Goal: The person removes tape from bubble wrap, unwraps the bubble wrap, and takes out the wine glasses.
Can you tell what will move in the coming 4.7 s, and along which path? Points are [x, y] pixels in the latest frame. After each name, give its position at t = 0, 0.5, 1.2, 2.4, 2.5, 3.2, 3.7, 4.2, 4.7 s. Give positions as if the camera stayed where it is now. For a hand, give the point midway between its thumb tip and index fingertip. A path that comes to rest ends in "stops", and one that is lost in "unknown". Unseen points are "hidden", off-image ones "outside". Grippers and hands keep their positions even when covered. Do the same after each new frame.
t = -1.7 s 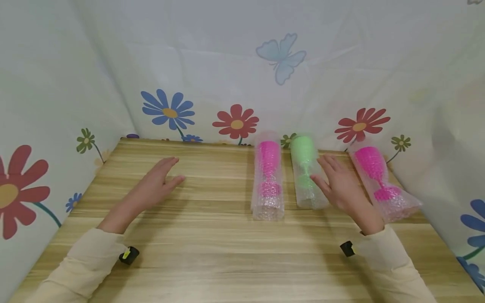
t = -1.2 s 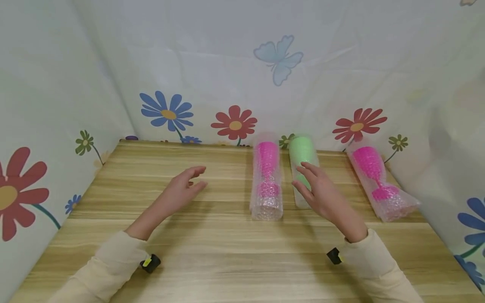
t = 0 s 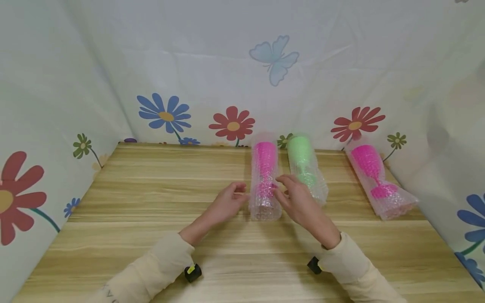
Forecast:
pink wine glass: [266, 167] [265, 169] [266, 172] [252, 182] [252, 182] [247, 182] [246, 184] [246, 190] [247, 194]
clear bubble wrap sheet: [265, 179] [265, 180] [266, 182] [252, 192] [252, 193] [248, 192] [247, 195] [248, 201] [245, 206]
right hand: [268, 183] [264, 185] [267, 190] [260, 197] [259, 198] [257, 199] [251, 196] [244, 214] [239, 224]

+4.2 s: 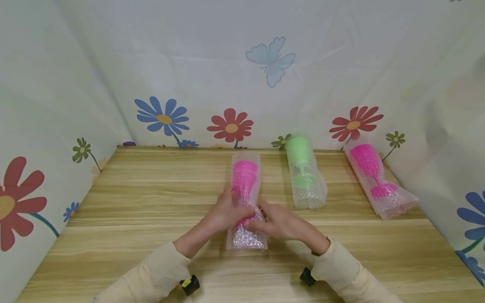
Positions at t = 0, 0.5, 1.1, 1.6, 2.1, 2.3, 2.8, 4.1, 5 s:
right hand: [242, 216] [238, 226] [243, 217] [245, 207] [245, 206] [243, 206] [243, 204] [245, 205] [242, 210]

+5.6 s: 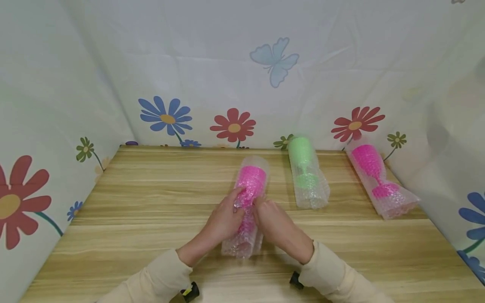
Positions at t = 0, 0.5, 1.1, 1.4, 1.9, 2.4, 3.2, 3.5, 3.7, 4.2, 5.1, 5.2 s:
pink wine glass: [249, 197] [246, 196] [243, 196] [243, 196] [241, 196] [241, 196] [240, 197] [239, 200] [238, 203] stops
clear bubble wrap sheet: [246, 209] [244, 208] [245, 208] [246, 209] [245, 209] [244, 209] [244, 210] [244, 214] [245, 217] [243, 222] stops
clear tape strip: hidden hidden [259, 210] [267, 213] [281, 209] hidden hidden hidden hidden hidden hidden hidden
left hand: [239, 196] [241, 194] [235, 195] [233, 189] [230, 189] [230, 189] [228, 188] [232, 189] [233, 184] stops
right hand: [250, 208] [249, 201] [265, 200] [275, 203] [289, 201] [270, 183] [252, 190] [253, 193] [251, 194] stops

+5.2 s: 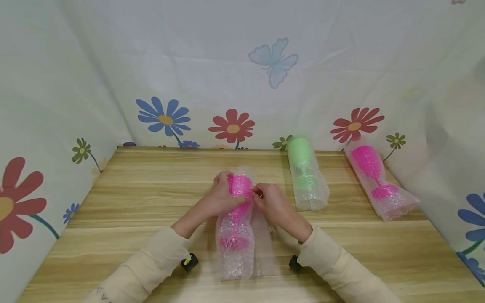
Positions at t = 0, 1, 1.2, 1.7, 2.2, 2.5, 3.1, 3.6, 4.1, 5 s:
left hand: [235, 184] [238, 185] [239, 185] [239, 186] [238, 187] [236, 188] [231, 188] [231, 189] [231, 188] [242, 197]
right hand: [247, 194] [241, 191] [239, 191] [240, 188] [248, 183] [250, 182] [255, 178] [270, 182] [255, 211] [254, 217]

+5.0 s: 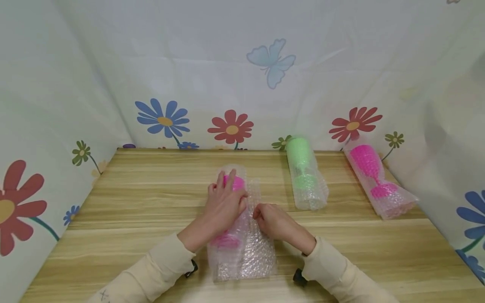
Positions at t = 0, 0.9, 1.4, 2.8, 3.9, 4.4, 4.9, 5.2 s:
pink wine glass: [230, 209] [220, 208] [214, 208] [203, 207] [195, 207] [189, 208] [186, 207] [182, 208]
clear bubble wrap sheet: [239, 227] [233, 226] [228, 227] [223, 227] [218, 227] [218, 227] [215, 227] [214, 227]
left hand: [241, 197] [231, 197] [226, 196] [208, 198] [201, 200] [192, 200] [187, 199] [183, 198]

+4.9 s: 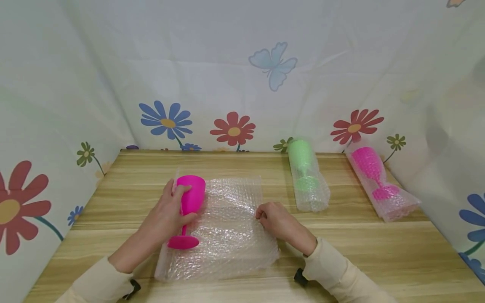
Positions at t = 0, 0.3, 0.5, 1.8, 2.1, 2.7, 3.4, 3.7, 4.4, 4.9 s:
pink wine glass: [188, 208] [184, 208] [182, 208] [169, 209] [166, 209] [160, 209] [155, 209] [153, 209] [150, 209] [145, 208]
left hand: [189, 200] [185, 199] [181, 200] [172, 197] [166, 196] [163, 194] [154, 195] [152, 194] [149, 195] [143, 192]

